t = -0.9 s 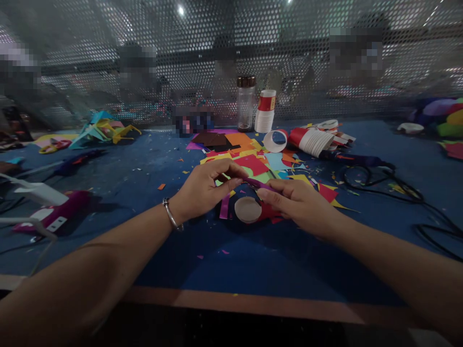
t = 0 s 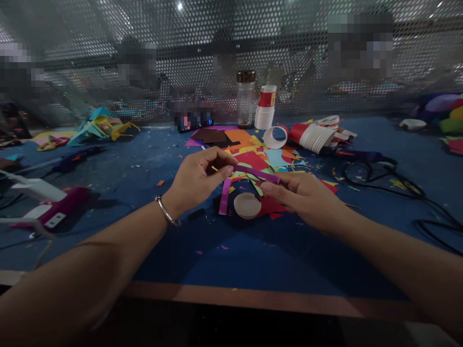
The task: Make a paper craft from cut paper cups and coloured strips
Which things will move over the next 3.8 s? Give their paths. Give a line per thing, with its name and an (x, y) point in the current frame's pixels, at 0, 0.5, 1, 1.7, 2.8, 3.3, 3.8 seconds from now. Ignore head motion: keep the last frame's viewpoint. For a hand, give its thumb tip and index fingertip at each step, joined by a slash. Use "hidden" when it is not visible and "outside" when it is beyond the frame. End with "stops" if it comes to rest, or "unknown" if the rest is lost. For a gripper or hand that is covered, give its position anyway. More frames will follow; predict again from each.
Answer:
purple paper strip: (255, 173) (249, 162) (256, 155) (256, 159) (253, 169) (258, 173) (255, 176)
small metal scissors: hidden (275, 169) (284, 158) (282, 160) (287, 154) (283, 160) (277, 170)
right hand: (257, 184)/(263, 200) (270, 169)/(281, 187) (281, 160)/(292, 180) (273, 164)/(288, 180) (283, 155)/(288, 174) (268, 171)/(277, 180) (263, 181)/(275, 187)

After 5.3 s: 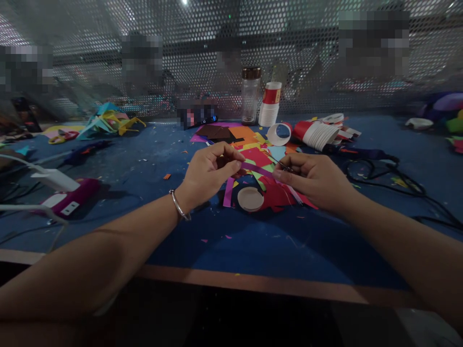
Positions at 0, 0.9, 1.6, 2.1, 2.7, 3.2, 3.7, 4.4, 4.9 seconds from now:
purple paper strip: (257, 170) (247, 163) (269, 202) (268, 206) (278, 207) (279, 212) (264, 204) (246, 199) (254, 175)
small metal scissors: (281, 166) (278, 167) (265, 169) (260, 170) (257, 174) (258, 175) (267, 172) (282, 168) (282, 168)
left hand: (242, 164)/(241, 163) (251, 168)/(250, 161) (288, 186)/(272, 181) (285, 187)/(266, 188) (281, 189)/(263, 194) (281, 191)/(264, 195) (282, 192)/(259, 195) (271, 194)/(251, 191) (253, 178)/(241, 181)
right hand: (268, 174)/(276, 180) (263, 177)/(273, 185) (262, 175)/(269, 191) (260, 178)/(271, 196) (262, 179)/(274, 201) (263, 179)/(277, 203) (270, 179)/(286, 200) (267, 183)/(290, 200) (273, 176)/(295, 197)

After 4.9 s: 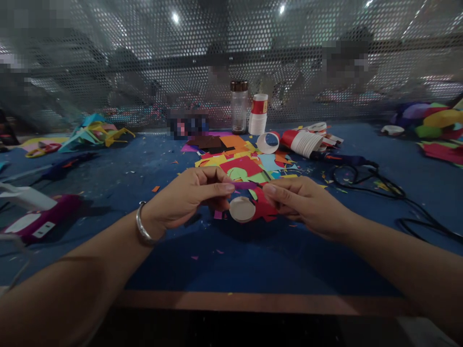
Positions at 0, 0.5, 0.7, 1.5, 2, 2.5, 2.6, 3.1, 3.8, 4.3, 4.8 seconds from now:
purple paper strip: (242, 186) (242, 183) (241, 183) (253, 189) (243, 186) (236, 180) (237, 180) (234, 169) (239, 171) (237, 172) (236, 174)
small metal scissors: (269, 178) (268, 175) (268, 174) (267, 177) (265, 177) (266, 179) (266, 180) (260, 183) (260, 188) stops
left hand: (241, 189)/(230, 192) (239, 183)/(229, 187) (240, 183)/(231, 188) (255, 191)/(247, 195) (252, 185)/(243, 189) (262, 193)/(255, 190) (262, 192)/(256, 189) (255, 185)/(242, 181) (253, 189)/(229, 182) (255, 191)/(229, 183) (254, 190)/(238, 173)
right hand: (260, 187)/(284, 206) (259, 183)/(283, 202) (257, 183)/(282, 201) (261, 180)/(273, 195) (256, 184)/(267, 198) (249, 194)/(267, 202) (248, 196)/(265, 202) (249, 193)/(262, 205) (250, 194)/(265, 209) stops

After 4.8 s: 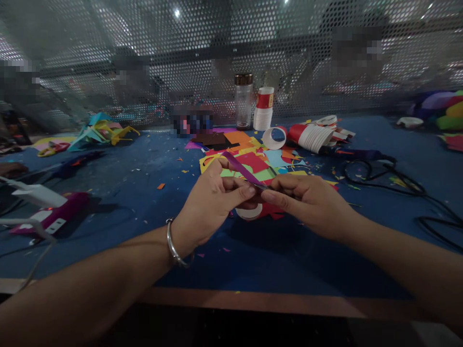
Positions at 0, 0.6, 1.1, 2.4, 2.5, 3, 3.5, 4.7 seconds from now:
purple paper strip: (242, 171) (244, 175) (237, 184) (241, 182) (237, 183) (255, 211) (265, 189) (276, 223)
small metal scissors: (269, 187) (269, 184) (269, 182) (274, 172) (272, 173) (279, 173) (290, 161) (257, 188)
left hand: (262, 188)/(244, 169) (254, 179)/(243, 172) (257, 185)/(241, 184) (250, 180)/(241, 179) (253, 182)/(242, 181) (270, 211)/(261, 197) (264, 202)/(259, 197) (280, 211)/(265, 213)
right hand: (259, 193)/(274, 208) (261, 191)/(274, 206) (263, 190)/(270, 204) (267, 175)/(277, 195) (264, 179)/(274, 195) (263, 195)/(272, 193) (275, 174)/(283, 182) (258, 197)/(262, 210)

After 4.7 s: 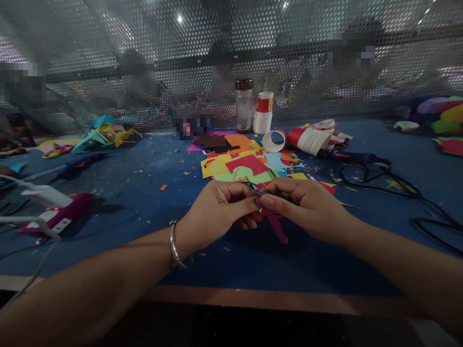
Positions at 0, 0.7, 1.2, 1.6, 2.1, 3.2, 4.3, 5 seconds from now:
purple paper strip: (275, 222) (271, 225) (265, 216) (256, 221) (270, 212) (275, 213) (246, 178) (241, 191)
small metal scissors: (258, 189) (258, 188) hidden hidden hidden hidden (288, 165) (292, 173)
left hand: (279, 211)/(265, 213) (273, 202)/(261, 214) (277, 200)/(257, 202) (276, 203)/(250, 198) (272, 195)/(254, 190) (273, 197)/(252, 194) (252, 183)/(250, 179) (251, 191)/(263, 184)
right hand: (258, 198)/(262, 210) (260, 192)/(271, 214) (262, 188)/(284, 209) (261, 186)/(277, 212) (264, 184)/(283, 206) (260, 186)/(277, 209) (278, 170)/(295, 180) (283, 181)/(288, 173)

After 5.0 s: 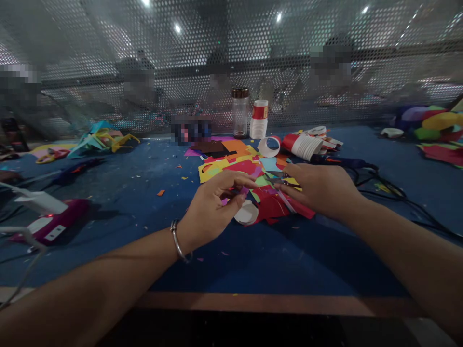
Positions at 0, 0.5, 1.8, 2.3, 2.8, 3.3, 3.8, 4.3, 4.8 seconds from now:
purple paper strip: (237, 196) (250, 193) (255, 191) (256, 192) (264, 225) (268, 249) (268, 247) (266, 242) (267, 247)
small metal scissors: (287, 177) (279, 173) (272, 181) (272, 184) (295, 181) (313, 190) (324, 211) hidden hidden
left hand: (247, 195)/(258, 188) (252, 203)/(260, 188) (262, 205)/(263, 177) (260, 204)/(261, 177) (267, 234)/(278, 207) (273, 251)/(282, 220) (289, 270)/(283, 207) (282, 281)/(284, 209) (267, 233)/(280, 221)
right hand: (278, 185)/(283, 178) (264, 178)/(278, 189) (257, 198)/(282, 214) (258, 198)/(285, 213) (276, 186)/(303, 195) (298, 194)/(318, 204) (310, 209)/(322, 212) (273, 197)/(282, 211) (264, 199)/(268, 207)

